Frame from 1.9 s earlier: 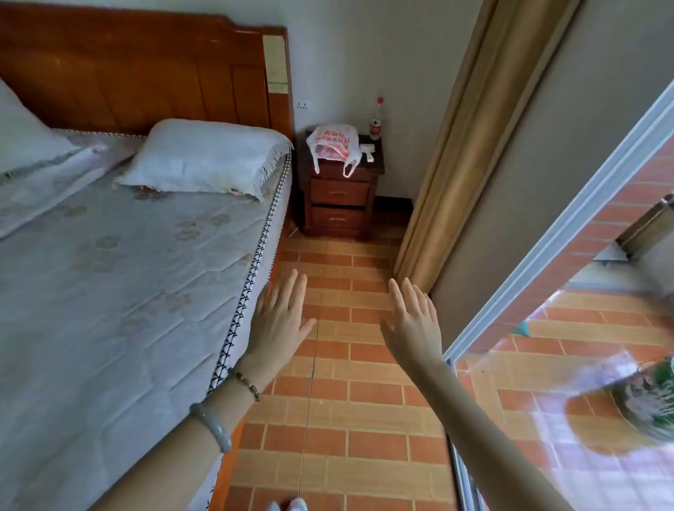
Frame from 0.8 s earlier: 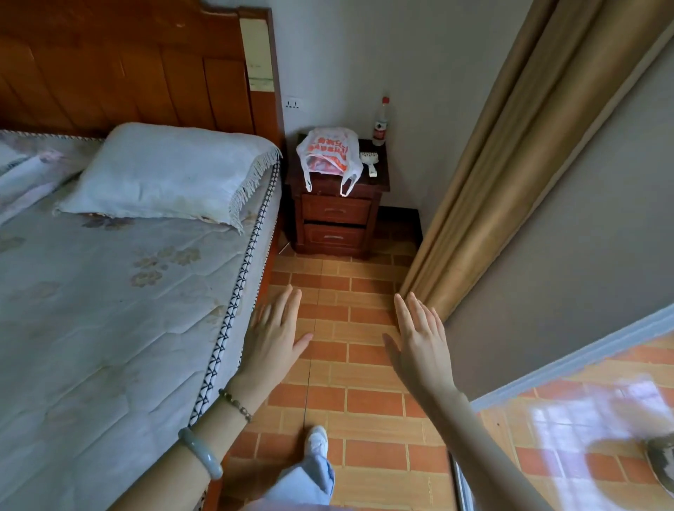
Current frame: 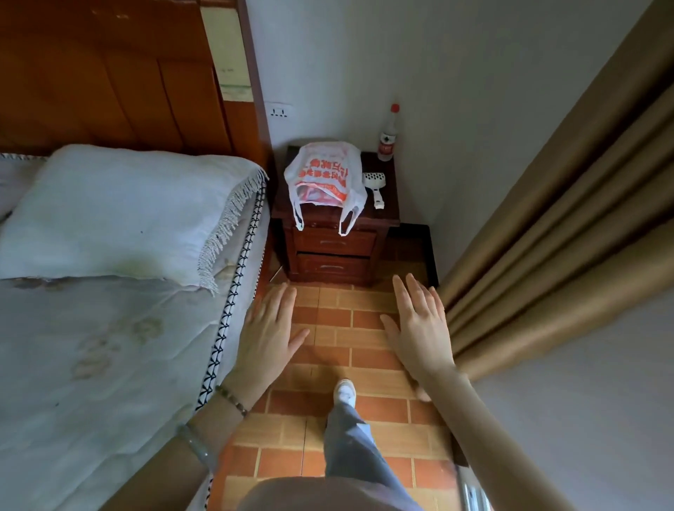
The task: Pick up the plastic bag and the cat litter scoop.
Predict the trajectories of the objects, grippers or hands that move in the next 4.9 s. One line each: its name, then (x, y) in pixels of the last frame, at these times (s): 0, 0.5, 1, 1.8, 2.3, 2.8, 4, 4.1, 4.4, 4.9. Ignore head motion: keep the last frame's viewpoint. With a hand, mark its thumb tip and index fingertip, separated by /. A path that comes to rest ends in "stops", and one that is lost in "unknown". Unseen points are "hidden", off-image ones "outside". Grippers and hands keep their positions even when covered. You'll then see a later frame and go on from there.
white plastic bag with red print: (325, 177) (325, 177) (325, 177) (325, 177) (325, 177) (326, 177) (317, 148) (311, 141) (286, 119) (243, 139)
white slotted cat litter scoop: (375, 185) (375, 185) (375, 185) (375, 185) (375, 185) (375, 187) (364, 142) (359, 131) (335, 113) (261, 117)
left hand: (306, 335)/(287, 293) (325, 235)/(312, 206) (319, 191)/(307, 165) (313, 156)/(304, 135) (313, 155)/(298, 155) (312, 166)/(294, 167) (304, 132)/(300, 137) (299, 123)/(295, 128) (276, 105)/(271, 109) (237, 138)/(230, 146)
right hand: (390, 322)/(402, 284) (388, 222)/(396, 193) (368, 180)/(375, 153) (345, 119)/(355, 124) (361, 158)/(371, 149) (371, 187)/(381, 187) (367, 139)/(369, 145) (363, 130)/(365, 135) (343, 112)/(345, 115) (293, 113)/(296, 114)

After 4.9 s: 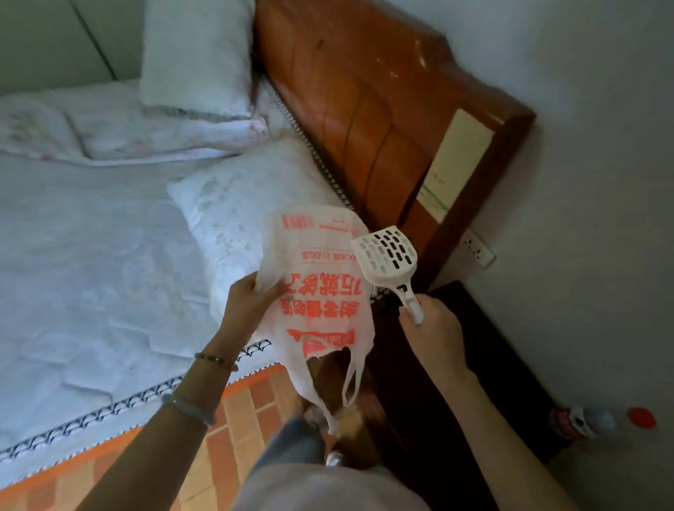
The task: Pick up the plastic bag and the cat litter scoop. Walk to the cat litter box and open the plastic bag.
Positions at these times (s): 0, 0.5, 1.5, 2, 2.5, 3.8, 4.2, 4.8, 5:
white plastic bag with red print: (316, 282) (86, 416) outside hidden hidden hidden hidden hidden hidden
white slotted cat litter scoop: (389, 264) (163, 323) outside hidden hidden hidden hidden hidden hidden
left hand: (292, 285)/(284, 283) (24, 481)/(32, 483) unknown
right hand: (403, 309)/(407, 313) (201, 358)/(210, 345) outside unknown

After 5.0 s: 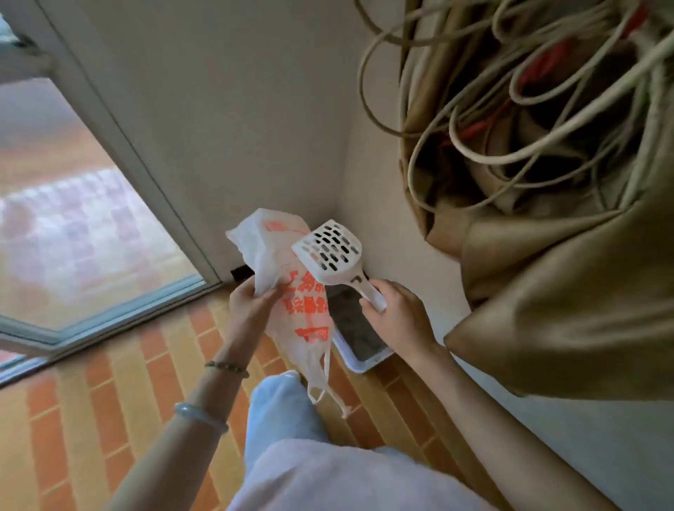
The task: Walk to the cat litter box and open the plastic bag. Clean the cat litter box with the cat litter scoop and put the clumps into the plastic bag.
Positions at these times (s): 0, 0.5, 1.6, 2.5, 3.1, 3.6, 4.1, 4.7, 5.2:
white plastic bag with red print: (290, 290) (270, 380) (288, 366) (315, 382) (309, 355) (320, 351) (306, 351) (304, 351) (312, 350)
white slotted cat litter scoop: (334, 258) (319, 326) (298, 352) (314, 332) (331, 317) (354, 318) (356, 323) (357, 312) (362, 316)
left hand: (289, 281)/(287, 280) (256, 382)/(251, 376) (278, 370)/(271, 365) (316, 382)/(306, 373) (283, 354)/(281, 354) (305, 326)/(299, 335) (303, 330)/(296, 330) (307, 323)/(303, 325) (310, 342)/(317, 338)
right hand: (362, 298)/(367, 287) (359, 362)/(359, 354) (309, 382)/(310, 359) (312, 358)/(313, 349) (329, 341)/(336, 329) (355, 332)/(357, 330) (362, 332)/(366, 332) (367, 318)/(369, 311) (373, 321)/(374, 316)

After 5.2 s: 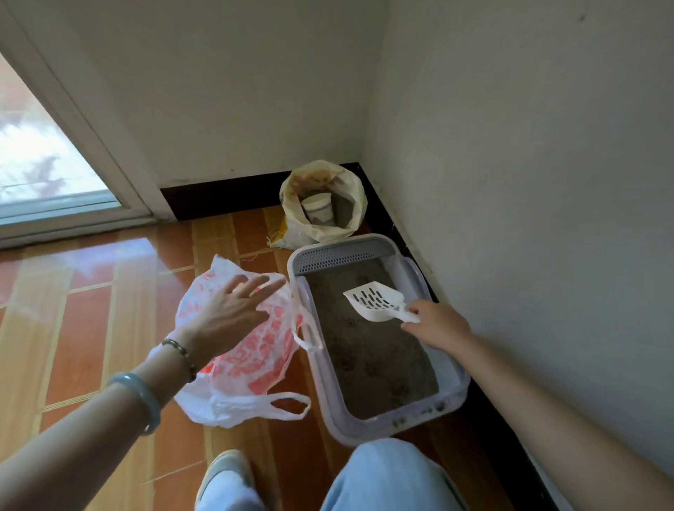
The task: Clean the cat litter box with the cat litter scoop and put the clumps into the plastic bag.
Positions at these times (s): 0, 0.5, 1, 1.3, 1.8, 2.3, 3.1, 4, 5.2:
white plastic bag with red print: (240, 353) (207, 321) (205, 344) (248, 341) (223, 349) (226, 341) (222, 339) (239, 338) (241, 354)
white slotted cat litter scoop: (378, 303) (371, 305) (369, 300) (373, 314) (371, 335) (344, 316) (360, 287) (352, 286) (350, 288)
left hand: (240, 333)/(260, 327) (275, 310)/(292, 305) (266, 303)/(271, 274) (255, 277)/(268, 239) (248, 271)/(241, 279) (252, 283)/(247, 278) (256, 283)/(264, 284) (246, 288)/(276, 258) (237, 314)/(280, 283)
right hand: (401, 321)/(406, 310) (391, 323)/(397, 321) (389, 318)/(396, 313) (397, 321)/(401, 316) (390, 337)/(395, 334) (354, 331)/(355, 330) (384, 315)/(383, 309) (390, 310)/(382, 300) (383, 305)/(391, 305)

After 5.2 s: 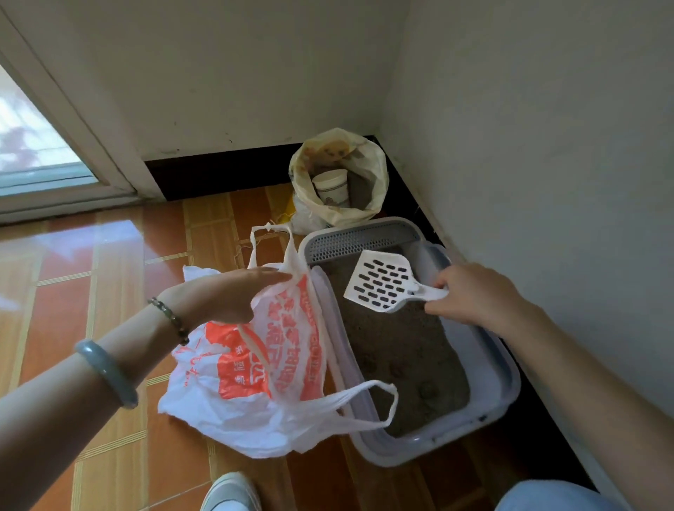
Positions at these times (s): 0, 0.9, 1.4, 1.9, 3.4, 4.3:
white plastic bag with red print: (253, 363) (241, 360) (238, 360) (245, 362) (270, 357) (267, 354)
white slotted cat litter scoop: (385, 283) (350, 288) (359, 299) (384, 284) (337, 276) (322, 291)
left hand: (247, 314)/(297, 276) (248, 300)/(287, 263) (247, 302)/(285, 265) (258, 300)/(294, 263) (269, 293)/(297, 253) (260, 297)/(290, 253)
right hand: (428, 305)/(438, 304) (358, 302)/(362, 305) (370, 317)/(375, 320) (411, 318)/(413, 315) (415, 292)/(406, 283) (401, 292)/(382, 283)

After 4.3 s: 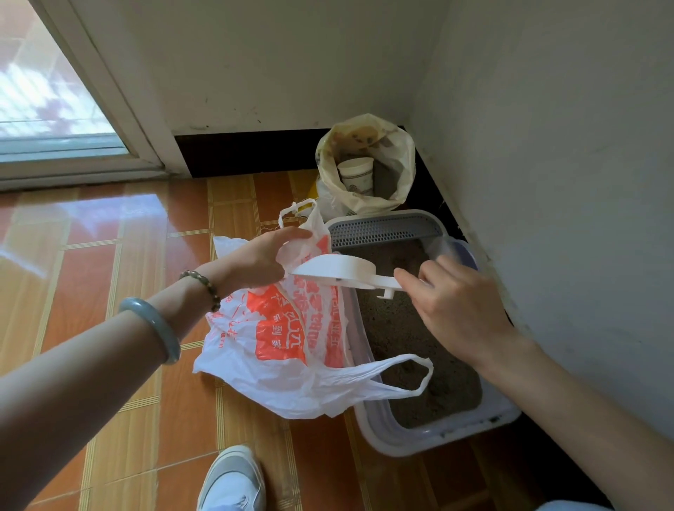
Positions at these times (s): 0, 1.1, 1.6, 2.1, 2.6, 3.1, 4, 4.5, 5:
white slotted cat litter scoop: (343, 273) (412, 299) (405, 274) (402, 282) (408, 267) (412, 268) (415, 272) (403, 264) (327, 285)
left hand: (280, 275)/(312, 234) (285, 273)/(319, 235) (290, 282)/(318, 243) (287, 282)/(316, 243) (288, 282)/(318, 244) (289, 283)/(323, 245) (286, 285)/(320, 246) (283, 284)/(318, 245) (268, 278)/(305, 235)
right hand: (424, 280)/(406, 270) (433, 311)/(434, 316) (415, 289)/(421, 290) (416, 303)/(421, 304) (439, 306)/(438, 300) (444, 305)/(444, 300) (448, 307)/(449, 300) (444, 292)/(448, 293) (401, 306)/(395, 292)

